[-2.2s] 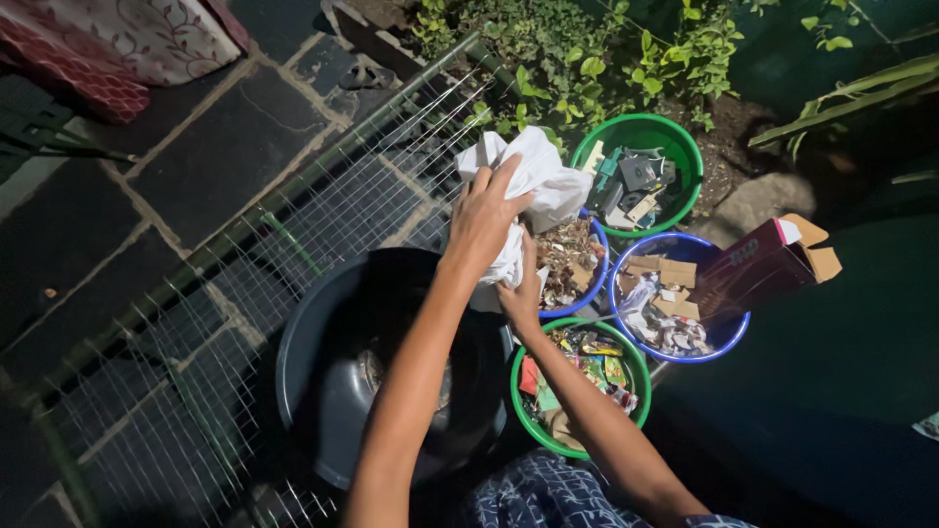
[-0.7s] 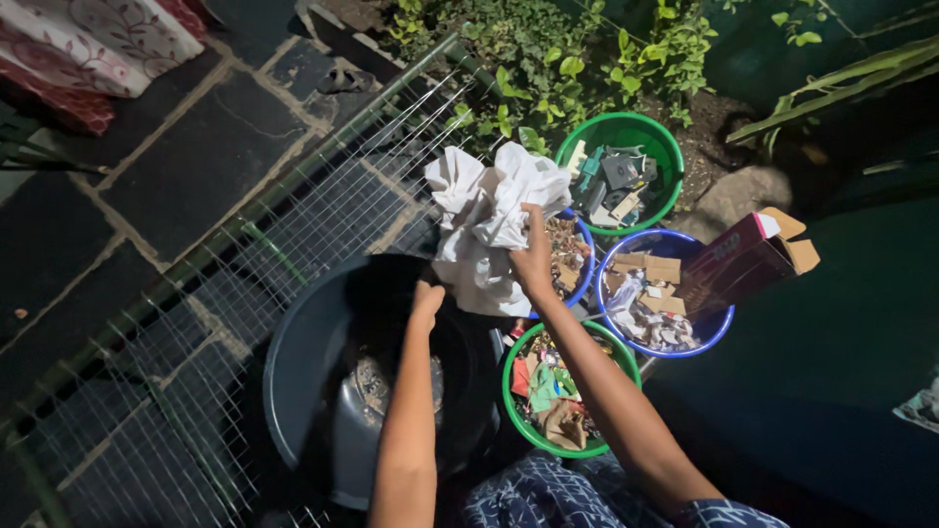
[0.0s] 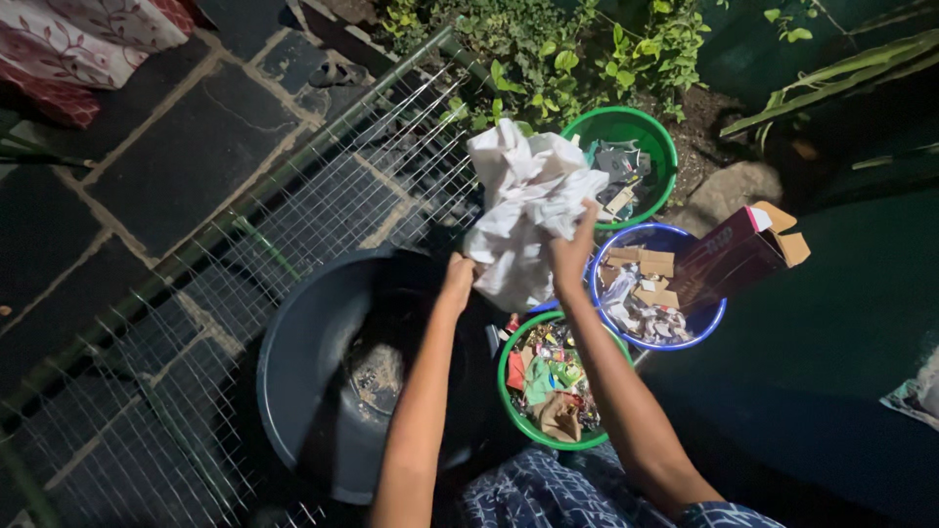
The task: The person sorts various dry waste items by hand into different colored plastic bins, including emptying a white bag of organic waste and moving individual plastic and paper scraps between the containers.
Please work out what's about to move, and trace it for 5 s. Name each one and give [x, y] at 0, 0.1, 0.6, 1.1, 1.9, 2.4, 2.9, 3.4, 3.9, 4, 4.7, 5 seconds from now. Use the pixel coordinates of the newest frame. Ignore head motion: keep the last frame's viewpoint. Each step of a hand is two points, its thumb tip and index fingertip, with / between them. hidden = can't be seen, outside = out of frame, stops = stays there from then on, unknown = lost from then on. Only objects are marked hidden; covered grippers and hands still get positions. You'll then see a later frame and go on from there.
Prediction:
white plastic sack: [528, 210] [513, 210] [446, 234] [443, 244] [454, 241] [447, 251] stops
left hand: [479, 254]/[481, 246] [463, 256]/[470, 247] [380, 276]/[359, 267] [477, 293]/[465, 262] [483, 305]/[485, 269] [495, 295]/[501, 279] [519, 331]/[513, 311] [526, 320]/[522, 303] [528, 296]/[521, 266] [529, 299]/[523, 267] [525, 297]/[526, 281] [529, 299]/[528, 284]
right hand: [548, 226]/[581, 197] [524, 237]/[552, 206] [439, 314]/[430, 269] [499, 307]/[497, 294] [535, 292]/[537, 279] [548, 289]/[551, 283] [533, 288]/[541, 260] [533, 300]/[534, 264] [547, 251]/[566, 218] [555, 243]/[566, 221] [557, 240]/[562, 233] [567, 255]/[562, 253]

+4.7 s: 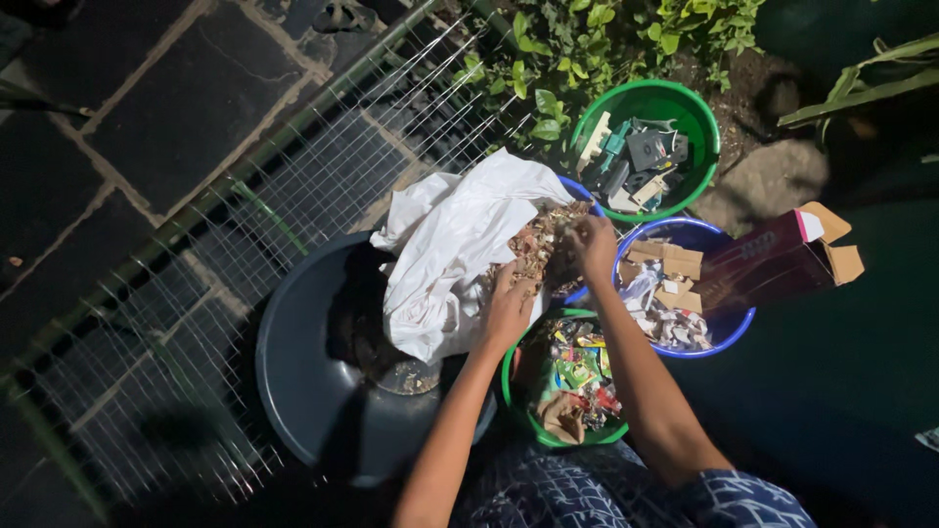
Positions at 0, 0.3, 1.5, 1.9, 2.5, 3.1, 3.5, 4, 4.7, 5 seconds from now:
small pale wrapper scrap: hidden hidden hidden hidden hidden hidden hidden [543, 234] [549, 293] [556, 321]
left hand: [530, 299]/[533, 281] [534, 300]/[534, 284] [537, 361]/[540, 340] [538, 347]/[543, 341] [532, 250]/[538, 245] [522, 222]/[530, 192] [526, 222]/[528, 194] [535, 243]/[531, 233] [544, 296]/[547, 296] [558, 321]/[546, 321]
right hand: [570, 234]/[576, 227] [580, 252]/[574, 249] [587, 377]/[588, 355] [576, 353]/[573, 341] [549, 267]/[556, 244] [540, 201]/[536, 196] [533, 204]/[532, 197] [548, 237]/[551, 236] [562, 304]/[556, 302] [557, 331]/[557, 330]

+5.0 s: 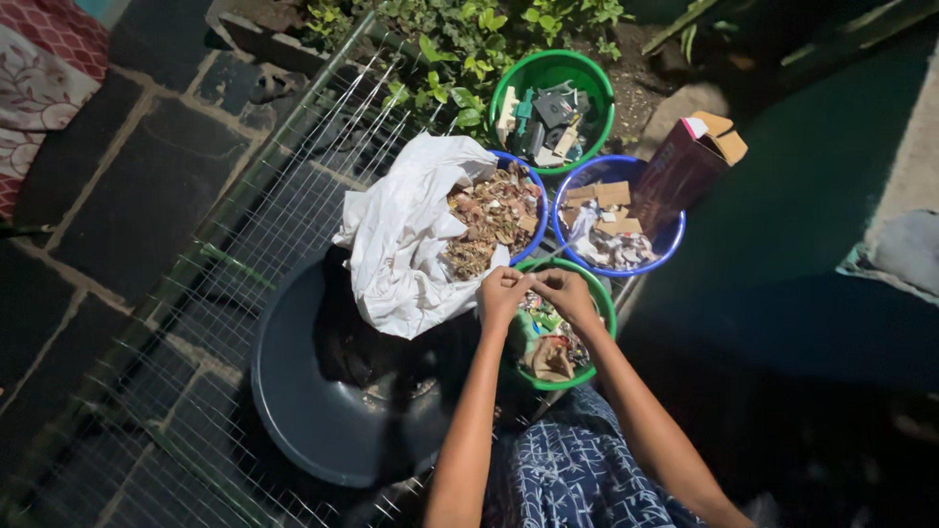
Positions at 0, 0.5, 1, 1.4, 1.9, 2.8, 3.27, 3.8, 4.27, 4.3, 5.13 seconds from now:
brown cardboard strip: [527, 223] [527, 223] [527, 223] [527, 223] hidden hidden hidden [519, 205] [514, 222] [516, 223] [554, 237]
small pale wrapper scrap: [530, 276] [543, 302] hidden hidden hidden hidden hidden hidden hidden hidden hidden
left hand: [531, 274]/[522, 279] [529, 303]/[528, 292] [526, 301]/[526, 294] [516, 282]/[518, 278] [493, 254]/[496, 248] [484, 245]/[485, 242] [484, 245]/[484, 241] [505, 209]/[505, 209] [504, 229]/[505, 219] [505, 230]/[506, 221] [526, 242]/[530, 240]
right hand: [533, 284]/[534, 284] [559, 300]/[553, 297] [558, 297]/[549, 288] [543, 272]/[538, 266] [524, 230]/[537, 194] [538, 193]/[534, 166] [535, 191]/[537, 182] [550, 220]/[548, 211] [561, 228]/[543, 207] [560, 225]/[543, 206] [585, 255]/[583, 239]

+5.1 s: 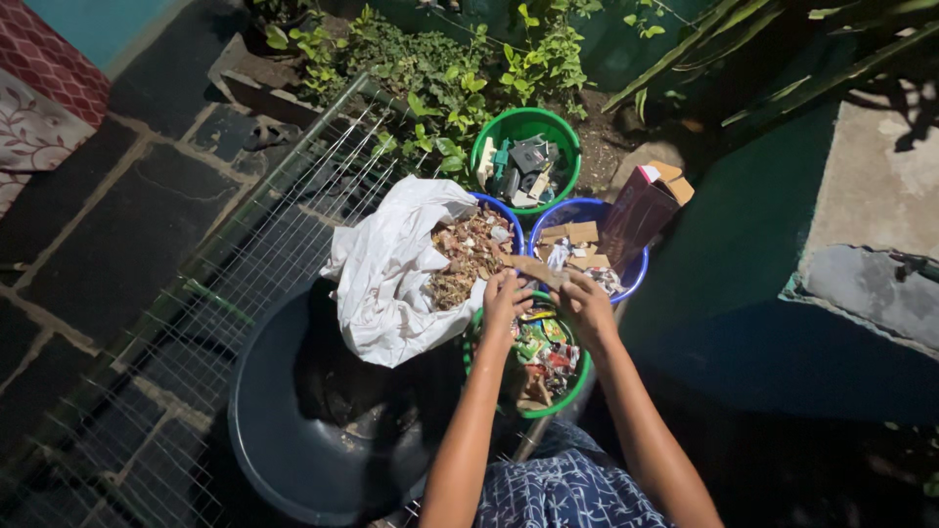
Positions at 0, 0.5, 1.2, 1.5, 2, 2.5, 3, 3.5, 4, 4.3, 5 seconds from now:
white plastic sack: [393, 268] [393, 268] [393, 268] [393, 268] [393, 268] [399, 268] [399, 270] [408, 278] [414, 279] [406, 266] [408, 270]
brown cardboard strip: [537, 270] [583, 229] [586, 165] hidden hidden hidden hidden hidden hidden hidden hidden
left hand: [511, 273]/[515, 273] [518, 258]/[528, 263] [522, 249]/[524, 254] [524, 257]/[526, 258] [488, 277]/[492, 278] [459, 320]/[453, 314] [484, 352]/[475, 341] [459, 340]/[443, 334] [458, 343]/[453, 345] [453, 310]/[454, 311] [457, 312]/[452, 313]
right hand: [565, 286]/[563, 272] [594, 241]/[598, 234] [583, 167]/[589, 157] [584, 181]/[595, 153] [549, 201]/[547, 191] [495, 276]/[492, 268] [486, 331]/[474, 320] [486, 336]/[477, 327] [488, 335]/[479, 318] [492, 318]/[473, 303] [497, 320]/[476, 311]

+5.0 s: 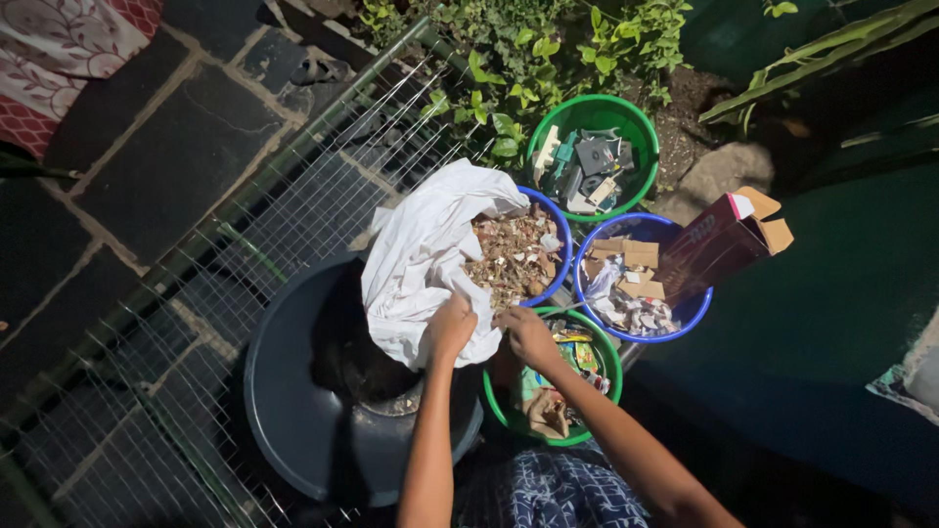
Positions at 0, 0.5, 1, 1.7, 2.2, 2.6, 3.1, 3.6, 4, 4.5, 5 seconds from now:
white plastic sack: [430, 264] [424, 266] [417, 261] [416, 258] [414, 246] [414, 259] [410, 259] [408, 258] [408, 260] [411, 254] [417, 253]
heap of dry brown peels: [514, 257] [514, 257] [514, 257] [514, 257] [511, 248] [509, 250] [508, 253] [517, 247] [509, 246] [513, 243] [518, 235]
left hand: [474, 316]/[469, 314] [488, 297]/[470, 263] [454, 292]/[452, 248] [464, 271]/[460, 252] [452, 266]/[452, 234] [447, 287]/[445, 246] [439, 286]/[438, 246] [454, 268]/[454, 240] [460, 271]/[454, 248] [466, 276]/[469, 264] [525, 272]/[529, 266]
right hand: [516, 336]/[495, 323] [494, 322]/[486, 301] [544, 288]/[547, 274] [505, 287]/[502, 269] [516, 270]/[506, 254] [518, 275]/[507, 255] [531, 293]/[511, 273] [491, 311]/[479, 300] [492, 265]/[488, 252] [512, 260]/[512, 262] [559, 246]/[560, 242]

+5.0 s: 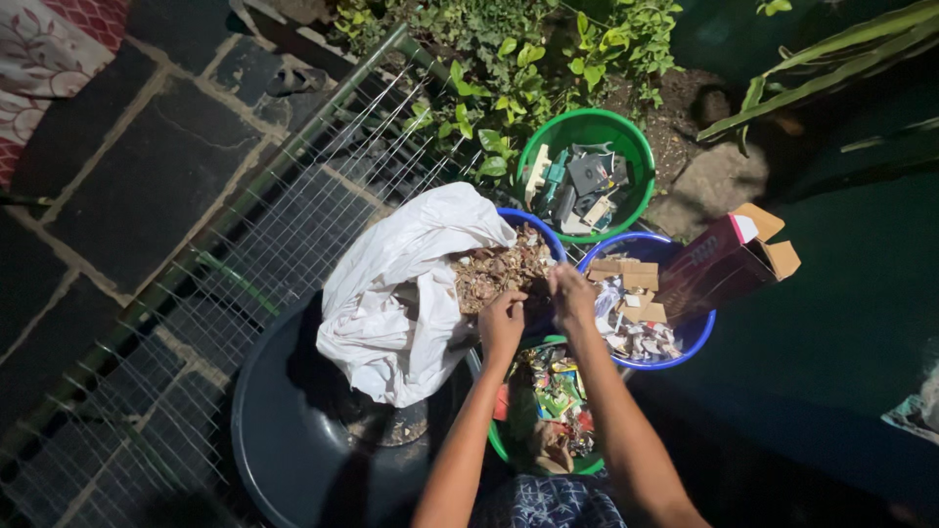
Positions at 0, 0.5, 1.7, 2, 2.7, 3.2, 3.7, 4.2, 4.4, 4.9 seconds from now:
white plastic sack: [403, 290] [403, 290] [413, 281] [406, 282] [414, 270] [410, 265] [410, 264] [401, 273] [396, 252] [401, 256]
left hand: [517, 302]/[521, 296] [495, 294]/[502, 286] [443, 291]/[453, 261] [440, 288]/[454, 264] [465, 282]/[459, 277] [451, 261]/[444, 261] [421, 272]/[424, 252] [443, 254]/[442, 254] [447, 240]/[448, 235] [414, 254]/[415, 250]
right hand: [553, 268]/[554, 263] [589, 227]/[596, 209] [487, 269]/[498, 225] [480, 249]/[485, 228] [506, 230]/[506, 218] [520, 277]/[514, 266] [504, 309]/[492, 295] [507, 321]/[493, 301] [513, 302]/[501, 289] [523, 301]/[515, 287]

